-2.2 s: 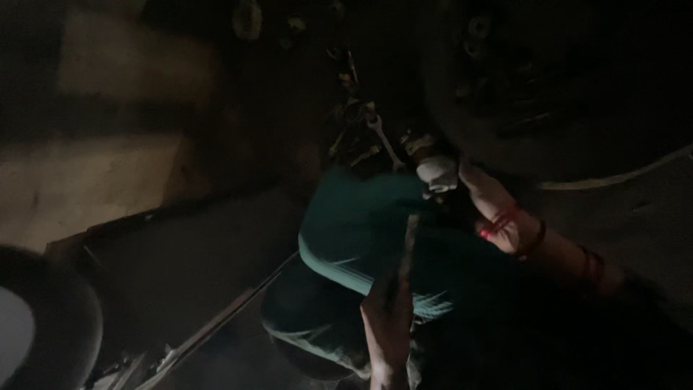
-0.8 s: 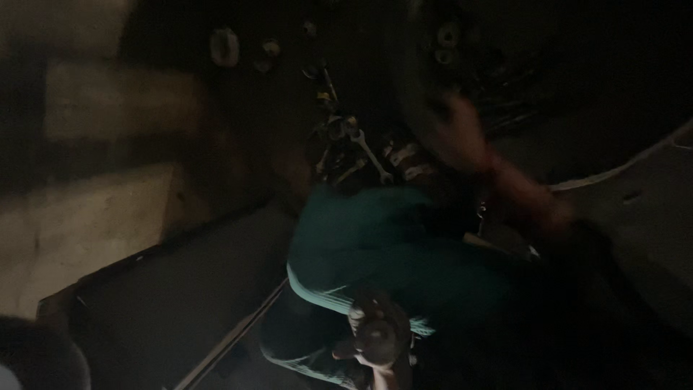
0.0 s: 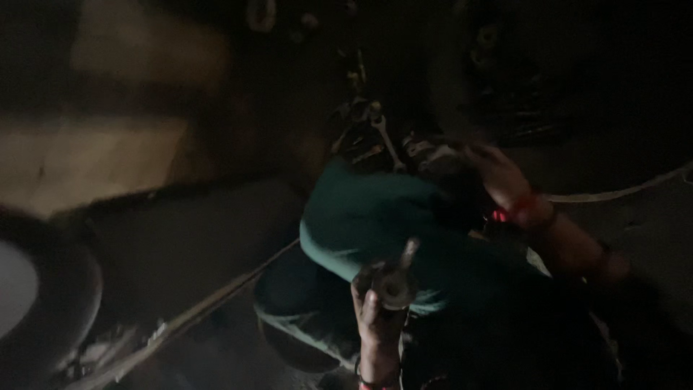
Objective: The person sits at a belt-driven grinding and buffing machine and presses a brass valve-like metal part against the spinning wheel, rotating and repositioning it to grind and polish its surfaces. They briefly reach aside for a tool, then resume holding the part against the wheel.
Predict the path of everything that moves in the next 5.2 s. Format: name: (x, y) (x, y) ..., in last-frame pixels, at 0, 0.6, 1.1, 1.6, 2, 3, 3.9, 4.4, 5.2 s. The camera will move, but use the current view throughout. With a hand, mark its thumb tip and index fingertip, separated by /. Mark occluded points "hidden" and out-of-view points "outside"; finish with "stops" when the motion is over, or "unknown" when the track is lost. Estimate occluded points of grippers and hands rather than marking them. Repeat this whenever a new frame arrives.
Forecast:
threaded metal rod: (405, 263) (484, 346) (465, 381) hidden hidden (428, 254) (353, 238) (419, 272) (295, 238)
bell-shaped metal valve part: (394, 288) (448, 367) (430, 382) (404, 351) (333, 312) (399, 269) (343, 261) (400, 289) (352, 276)
round flanged metal fitting: hidden hidden hidden hidden hidden hidden (467, 39) (441, 248) (371, 247)
left hand: (376, 289)/(381, 264) outside/(418, 313) outside/(426, 367) outside/(362, 383) (344, 337)/(302, 320) (405, 284)/(400, 260) (341, 243)/(346, 233) (424, 305)/(401, 266) (371, 322)/(303, 277)
right hand: (444, 193)/(435, 145) (491, 389)/(453, 330) outside (443, 297)/(424, 294) (353, 273)/(335, 281) (501, 240)/(470, 212) (442, 33)/(443, 28) (440, 218)/(420, 236) (378, 234)/(360, 232)

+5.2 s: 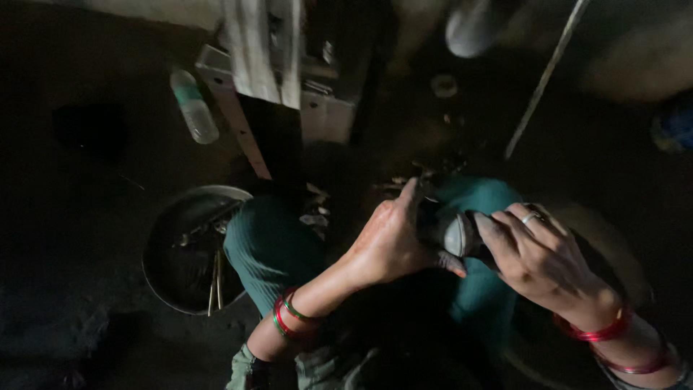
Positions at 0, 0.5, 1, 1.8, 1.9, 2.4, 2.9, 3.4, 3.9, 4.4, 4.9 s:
threaded metal rod: (436, 171) (416, 98) (430, 83) (424, 72) (424, 68) (425, 80) (424, 81) (419, 72) (427, 70) (420, 66) (416, 82)
bell-shaped metal valve part: (453, 234) (449, 113) (461, 96) (450, 84) (450, 83) (454, 96) (451, 97) (442, 87) (454, 89) (446, 82) (448, 95)
round flanged metal fitting: (471, 235) (468, 115) (479, 100) (468, 89) (467, 88) (472, 100) (468, 102) (457, 92) (468, 99) (466, 84) (463, 103)
left hand: (461, 269)/(441, 193) (408, 123)/(390, 79) (424, 98)/(413, 62) (435, 90)/(420, 60) (436, 92)/(421, 56) (427, 95)/(410, 59) (413, 98)/(402, 50) (419, 88)/(399, 51) (434, 89)/(419, 55) (427, 80)/(420, 53) (417, 93)/(408, 69)
right hand: (495, 232)/(488, 218) (445, 136)/(478, 124) (456, 113)/(491, 103) (453, 101)/(454, 96) (453, 96)/(447, 88) (453, 117)/(471, 100) (448, 115)/(465, 105) (437, 99)/(448, 95) (444, 105)/(470, 100) (436, 87)/(443, 89) (430, 116)/(468, 111)

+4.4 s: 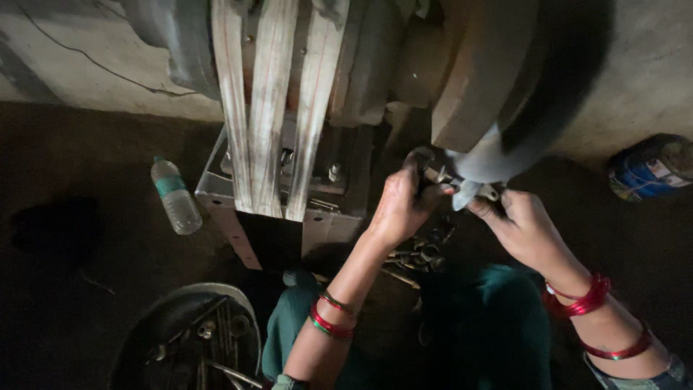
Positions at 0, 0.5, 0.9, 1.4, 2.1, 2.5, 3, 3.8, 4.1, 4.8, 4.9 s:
threaded metal rod: (436, 175) (432, 189) (446, 180) (446, 193) (449, 179) (450, 181) (451, 178) (444, 168) (448, 176) (442, 194) (441, 192)
bell-shaped metal valve part: (467, 192) (468, 202) (482, 192) (484, 200) (487, 189) (483, 192) (486, 190) (470, 186) (480, 192) (477, 204) (476, 204)
round flanged metal fitting: (488, 194) (486, 210) (503, 199) (504, 203) (507, 192) (508, 190) (508, 191) (506, 192) (505, 192) (497, 202) (496, 202)
left hand: (444, 188)/(433, 162) (435, 199)/(424, 177) (445, 194)/(426, 157) (450, 204)/(431, 183) (452, 192)/(426, 168) (455, 197)/(432, 169) (449, 186)/(422, 155) (451, 179)/(425, 155) (443, 192)/(430, 149) (455, 211)/(436, 178) (448, 206)/(436, 180)
right hand: (461, 201)/(464, 197) (453, 223)/(489, 215) (470, 208)/(497, 197) (473, 220)/(485, 196) (474, 204)/(484, 185) (482, 204)/(478, 190) (476, 210)/(484, 187) (464, 182)/(460, 190) (476, 213)/(468, 187) (472, 228)/(471, 202) (476, 229)/(479, 206)

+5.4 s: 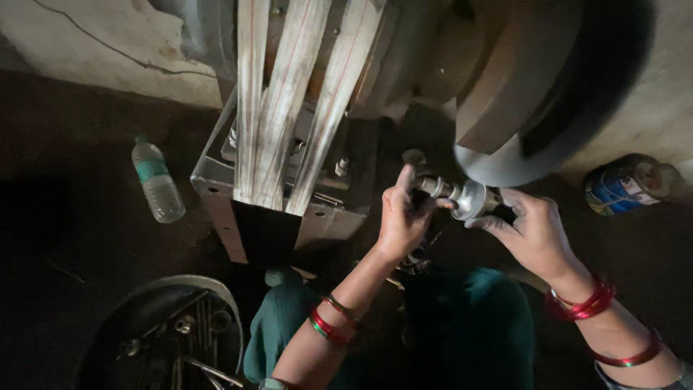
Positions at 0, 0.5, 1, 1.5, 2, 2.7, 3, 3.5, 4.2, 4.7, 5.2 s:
threaded metal rod: (437, 187) (442, 182) (442, 174) (440, 196) (442, 191) (439, 168) (428, 172) (436, 176) (444, 188) (448, 178) (446, 176)
bell-shaped metal valve part: (470, 200) (475, 197) (473, 192) (474, 208) (476, 206) (468, 189) (459, 190) (467, 195) (479, 204) (483, 198) (482, 194)
left hand: (433, 195)/(435, 172) (449, 194)/(440, 178) (446, 186)/(440, 168) (437, 203)/(435, 176) (440, 200)/(439, 176) (457, 177)/(439, 170) (446, 183)/(429, 170) (437, 188)/(433, 167) (441, 198)/(439, 183) (458, 189)/(452, 176) (462, 186)/(451, 174)
right hand: (472, 221)/(473, 194) (477, 216)/(480, 192) (472, 207)/(474, 184) (481, 222)/(468, 212) (483, 218)/(472, 199) (471, 179)/(459, 195) (459, 186)/(452, 193) (465, 202)/(459, 168) (477, 214)/(471, 186) (489, 210)/(485, 192) (499, 205)/(493, 182)

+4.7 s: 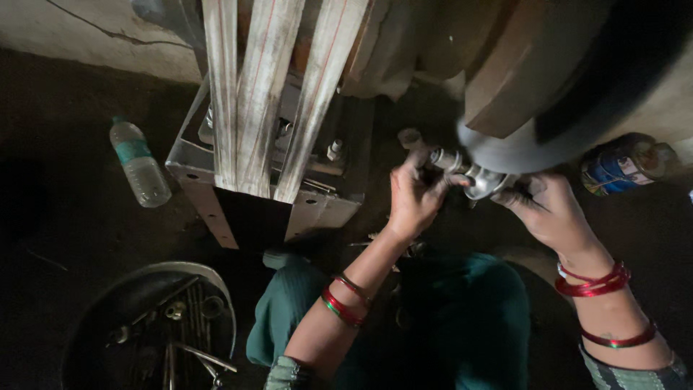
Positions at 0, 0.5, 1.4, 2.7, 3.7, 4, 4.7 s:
threaded metal rod: (447, 160) (445, 158) (460, 248) (454, 208) (459, 185) (455, 188) (466, 192)
bell-shaped metal valve part: (484, 181) (483, 176) (472, 288) (427, 204) (423, 181) (422, 184) (433, 191)
left hand: (457, 171)/(451, 158) (462, 168)/(451, 155) (482, 330)/(468, 250) (394, 210)/(403, 180) (421, 202)/(403, 173) (417, 206)/(402, 171) (420, 214)/(413, 174)
right hand: (490, 194)/(486, 175) (501, 188)/(495, 164) (467, 330)/(489, 301) (455, 222)/(483, 191) (448, 181)/(493, 170) (447, 182)/(497, 169) (455, 198)/(507, 185)

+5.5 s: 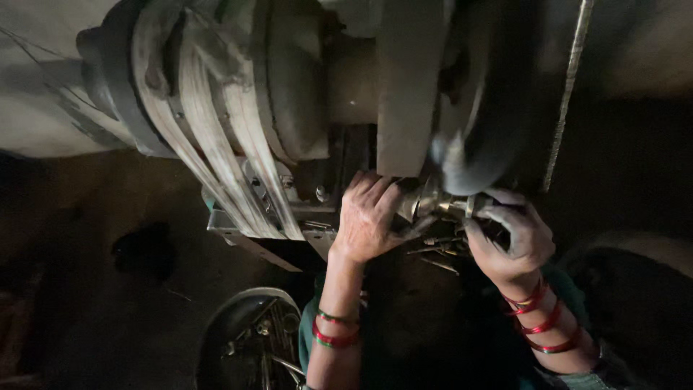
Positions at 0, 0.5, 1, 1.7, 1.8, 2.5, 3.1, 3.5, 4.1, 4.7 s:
threaded metal rod: (460, 206) (451, 210) (447, 200) (452, 197) (452, 198) (452, 200) (456, 204) (451, 198) (449, 195) (447, 193)
left hand: (425, 221)/(401, 191) (415, 226)/(403, 190) (416, 214)/(401, 179) (402, 208)/(399, 183) (402, 208)/(400, 185) (409, 207)/(410, 181) (423, 211)/(411, 175) (415, 207)/(412, 174) (419, 205)/(402, 171) (411, 200)/(400, 173)
right hand: (467, 202)/(491, 201) (461, 210)/(476, 201) (459, 196)/(474, 198) (465, 186)/(478, 195) (464, 188)/(478, 197) (464, 199)/(480, 209) (460, 205)/(478, 218) (461, 204)/(479, 218) (463, 194)/(473, 212) (462, 191)/(471, 203)

